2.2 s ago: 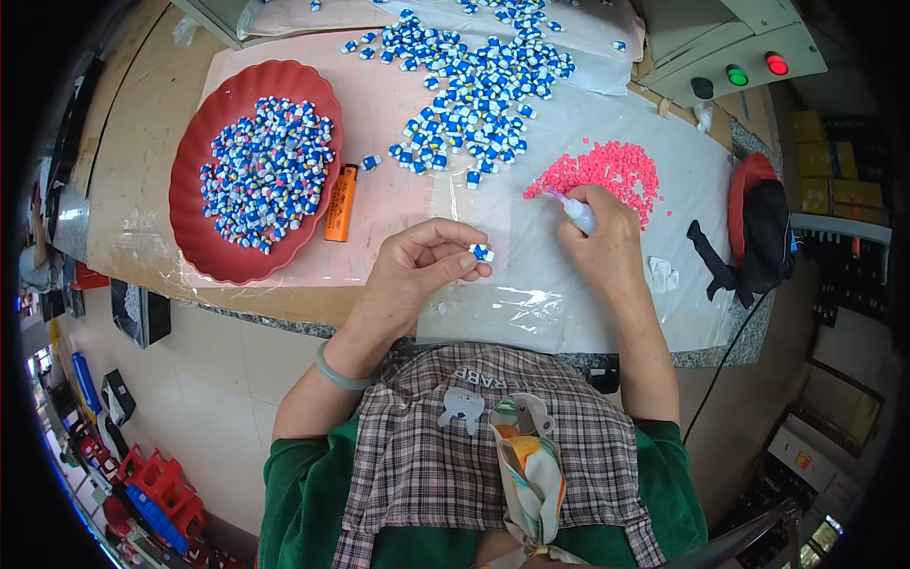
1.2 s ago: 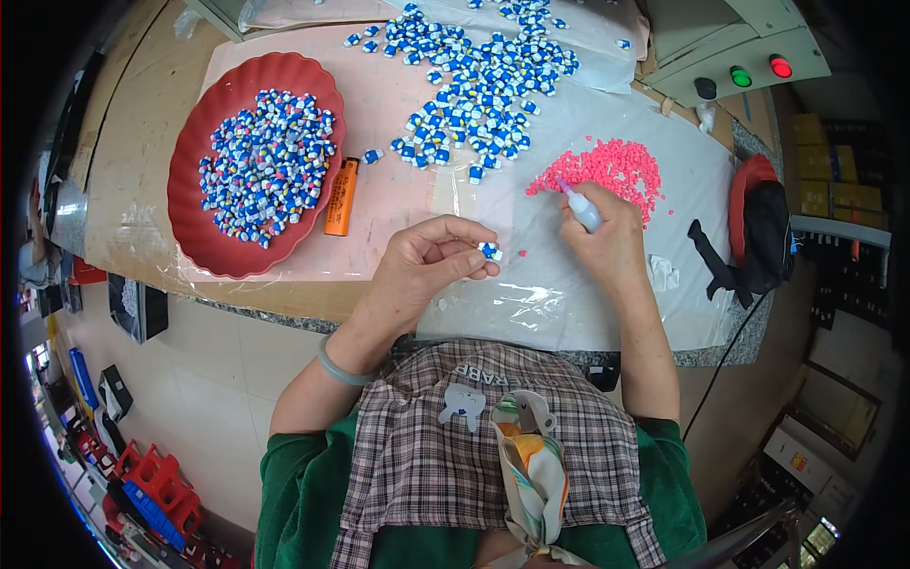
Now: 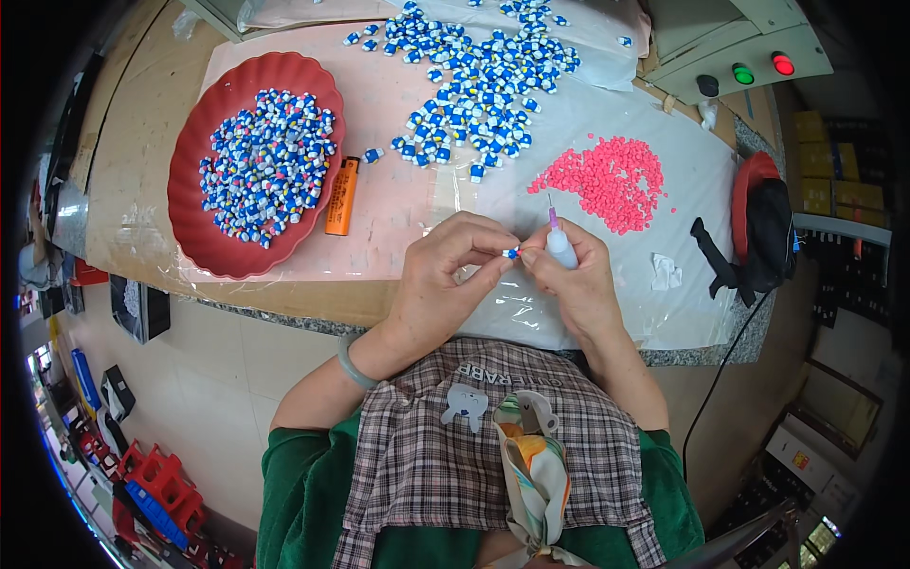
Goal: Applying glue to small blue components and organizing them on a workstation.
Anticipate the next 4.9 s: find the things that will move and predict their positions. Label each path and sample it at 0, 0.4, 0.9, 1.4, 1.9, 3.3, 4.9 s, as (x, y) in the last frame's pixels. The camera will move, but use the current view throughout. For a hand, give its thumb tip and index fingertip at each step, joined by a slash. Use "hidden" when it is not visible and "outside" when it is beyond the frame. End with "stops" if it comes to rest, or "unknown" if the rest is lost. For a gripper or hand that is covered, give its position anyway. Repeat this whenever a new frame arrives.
small glue bottle with purple nozzle: (560, 246) (556, 247) (582, 244) (592, 248) (615, 260) (563, 262) (555, 260)
small blue and white component: (476, 172) (476, 172) (476, 172) (503, 231) (510, 249) (443, 212) (506, 259)
left hand: (507, 265)/(513, 242) (498, 260)/(505, 236) (479, 182)/(472, 160) (491, 226)/(505, 219) (504, 255)/(508, 238) (438, 227)/(440, 204) (497, 269)/(505, 248)
right hand: (522, 254)/(526, 249) (518, 246)/(521, 242) (547, 243)/(548, 232) (579, 250)/(589, 216) (620, 263)/(641, 204) (543, 260)/(555, 246) (520, 268)/(534, 233)

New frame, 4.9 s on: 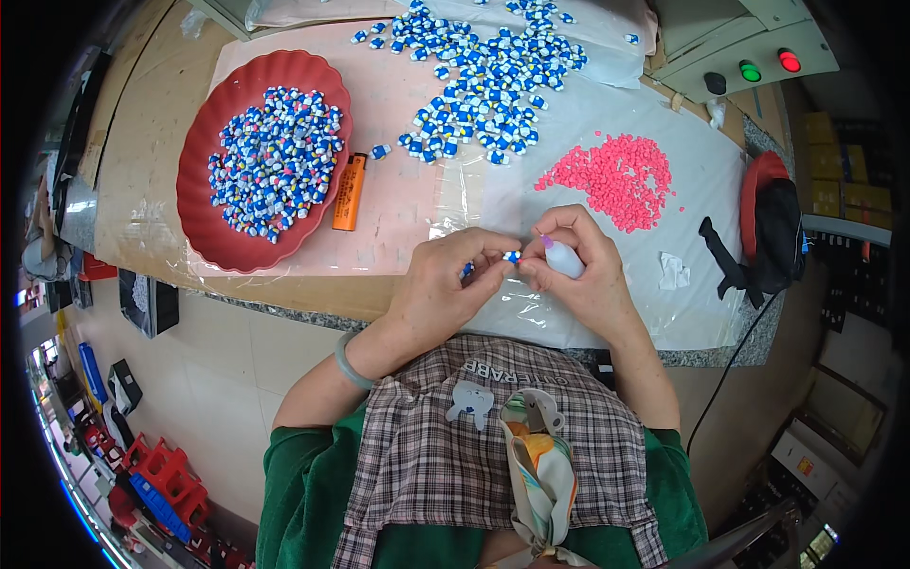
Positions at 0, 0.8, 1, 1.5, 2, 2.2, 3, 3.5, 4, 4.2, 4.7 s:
small glue bottle with purple nozzle: (562, 257) (588, 244) (592, 247) (603, 246) (605, 241) (613, 242) (617, 262) (607, 266) (616, 226) (589, 216) (555, 194)
small blue and white component: (498, 158) (498, 158) (498, 163) (497, 174) (497, 185) (509, 205) (521, 240) (522, 241) (494, 232) (486, 238) (484, 243)
left hand: (503, 266)/(511, 245) (493, 176)/(499, 157) (496, 167)/(494, 155) (498, 181)/(504, 165) (490, 195)/(499, 172) (505, 218)/(505, 197) (512, 253)/(518, 233) (512, 255)/(518, 235) (487, 245)/(490, 225) (479, 251)/(482, 230) (476, 253)/(480, 234)
right hand: (527, 265)/(540, 231) (550, 244)/(560, 218) (552, 247)/(561, 228) (566, 243)/(572, 230) (595, 247)/(600, 219) (601, 244)/(608, 224) (615, 263)/(640, 210) (590, 268)/(626, 215) (589, 236)/(605, 204) (561, 217)/(573, 197) (548, 197)/(549, 179)

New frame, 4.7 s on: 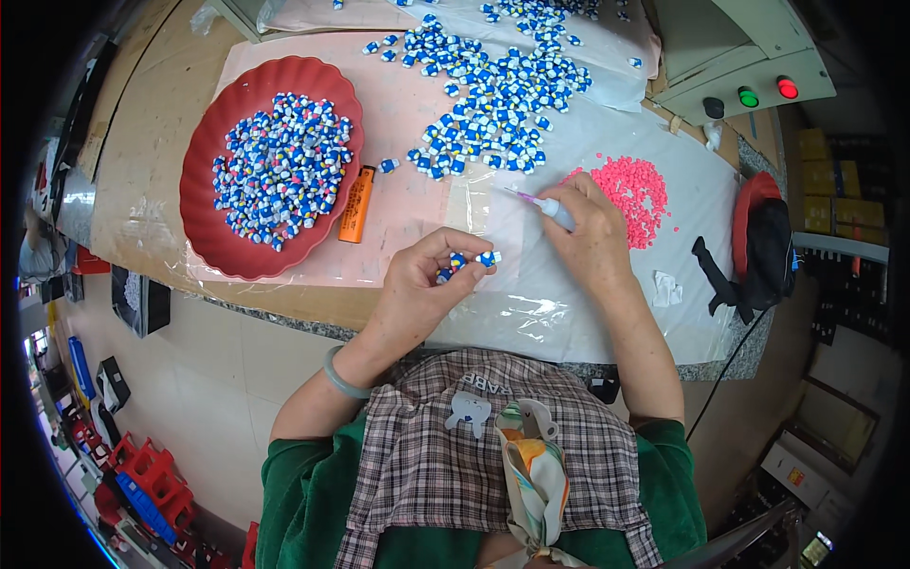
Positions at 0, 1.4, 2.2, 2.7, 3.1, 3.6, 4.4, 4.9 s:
small glue bottle with purple nozzle: (556, 213) (558, 257) (593, 264) (588, 267) (587, 269) (584, 269) (622, 271) (611, 284)
small blue and white component: (488, 259) (511, 252) hidden hidden hidden hidden hidden hidden
small blue and white component: hidden hidden hidden hidden hidden (475, 221) (519, 261) (521, 264)
left hand: (480, 268)/(484, 250) (503, 260)/(512, 240) (433, 198)/(438, 143) (402, 190)/(417, 148) (441, 202)/(455, 178) (476, 228)/(477, 202) (514, 272)/(521, 248) (518, 278)/(521, 256)
right hand: (548, 215)/(550, 199) (522, 251)/(528, 251) (556, 257)/(560, 253) (555, 263)/(558, 257) (554, 265)/(557, 258) (573, 269)/(580, 242) (627, 270)/(641, 218) (600, 288)/(629, 239)

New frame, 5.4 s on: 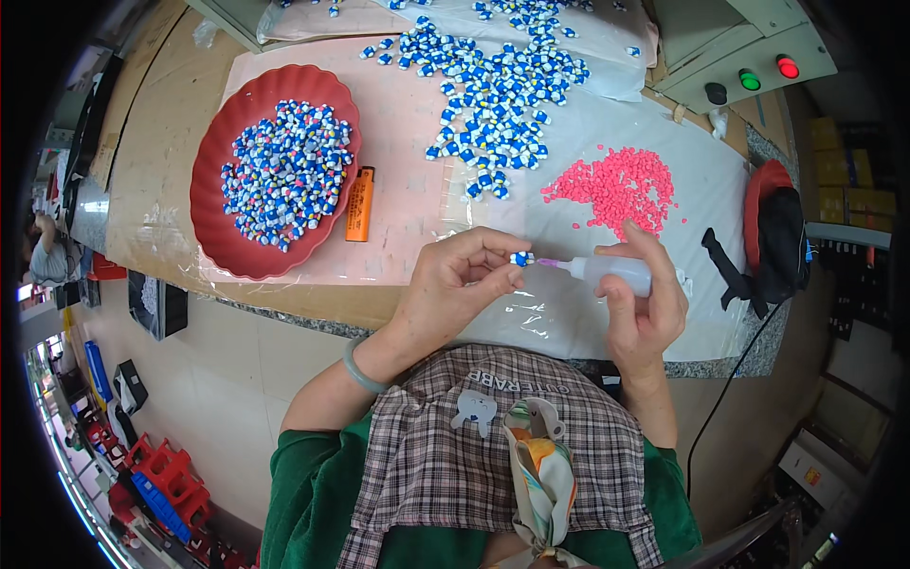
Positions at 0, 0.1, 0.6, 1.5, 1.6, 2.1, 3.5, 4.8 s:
small glue bottle with purple nozzle: (610, 273) (628, 262) (607, 236) (601, 233) (611, 234) (580, 263) (591, 271) (611, 275)
small blue and white component: hidden hidden hidden hidden hidden hidden (475, 185) (520, 257)
left hand: (519, 273)/(523, 249) (517, 272)/(523, 248) (503, 271)/(509, 250) (501, 273)/(508, 252) (504, 275)/(512, 253) (522, 277)/(524, 254) (479, 195)/(472, 179) (515, 267)/(527, 244)
right hand: (603, 274)/(628, 229) (623, 261)/(638, 227) (594, 235)/(602, 220) (597, 232)/(600, 219) (596, 228)/(600, 220) (542, 267)/(543, 267) (556, 265)/(560, 250) (613, 275)/(632, 221)

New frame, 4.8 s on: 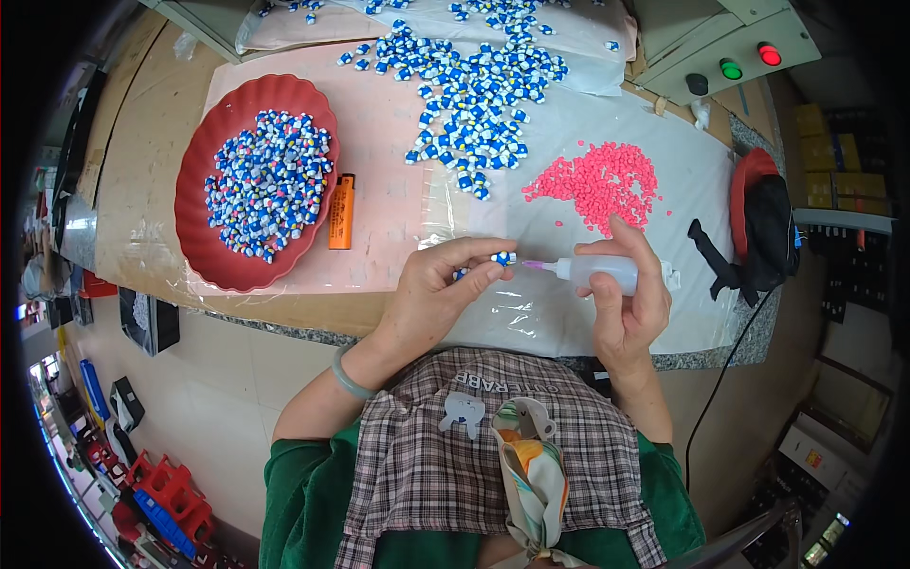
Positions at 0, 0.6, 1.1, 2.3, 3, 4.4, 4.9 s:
small glue bottle with purple nozzle: (596, 272) (585, 278) (615, 240) (567, 237) (578, 246) (544, 218) (555, 229)
small blue and white component: (503, 257) (505, 259) (496, 256) (461, 243) (459, 240) stops
left hand: (499, 269)/(510, 245) (500, 270)/(512, 246) (492, 266)/(502, 246) (457, 255)/(468, 233) (453, 251)/(465, 231) stops
right hand: (598, 272)/(615, 217) (568, 282)/(596, 230) (592, 249)/(610, 219) (569, 242)/(556, 222) (560, 254)/(561, 240) (546, 217)/(537, 201) (548, 231)/(541, 214)

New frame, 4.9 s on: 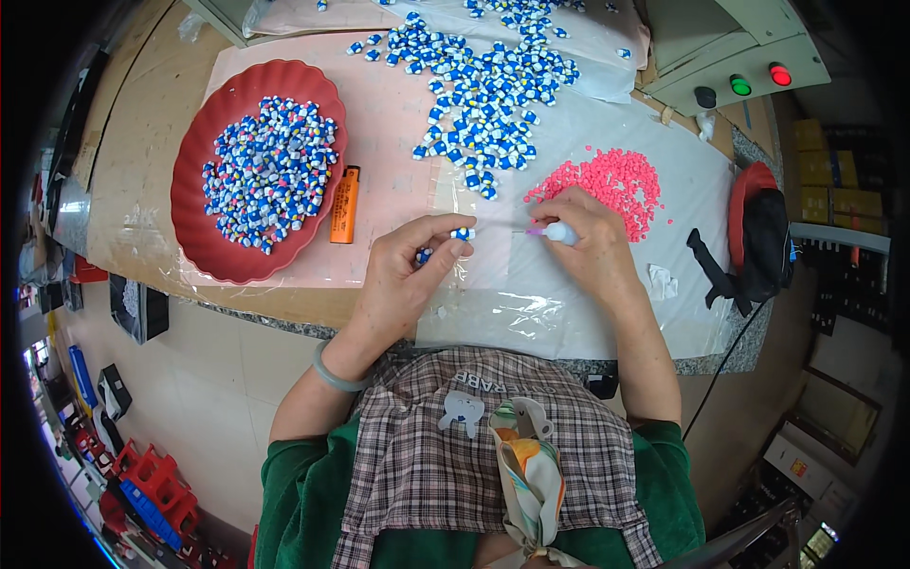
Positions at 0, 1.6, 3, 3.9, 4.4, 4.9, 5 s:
small glue bottle with purple nozzle: (559, 232) (573, 253) (583, 257) (606, 279) (597, 285) (645, 249) (655, 241)
left hand: (457, 247)/(468, 225) (478, 238)/(493, 229) (504, 249)/(516, 242) (509, 276)/(521, 253) (510, 275)/(519, 255) (499, 270)/(512, 249) (495, 269)/(508, 248)
right hand: (551, 233)/(546, 216) (523, 253)/(539, 231) (575, 269)/(574, 233) (601, 284)/(627, 232) (585, 290)/(616, 238) (628, 253)/(643, 228) (634, 247)/(649, 222)

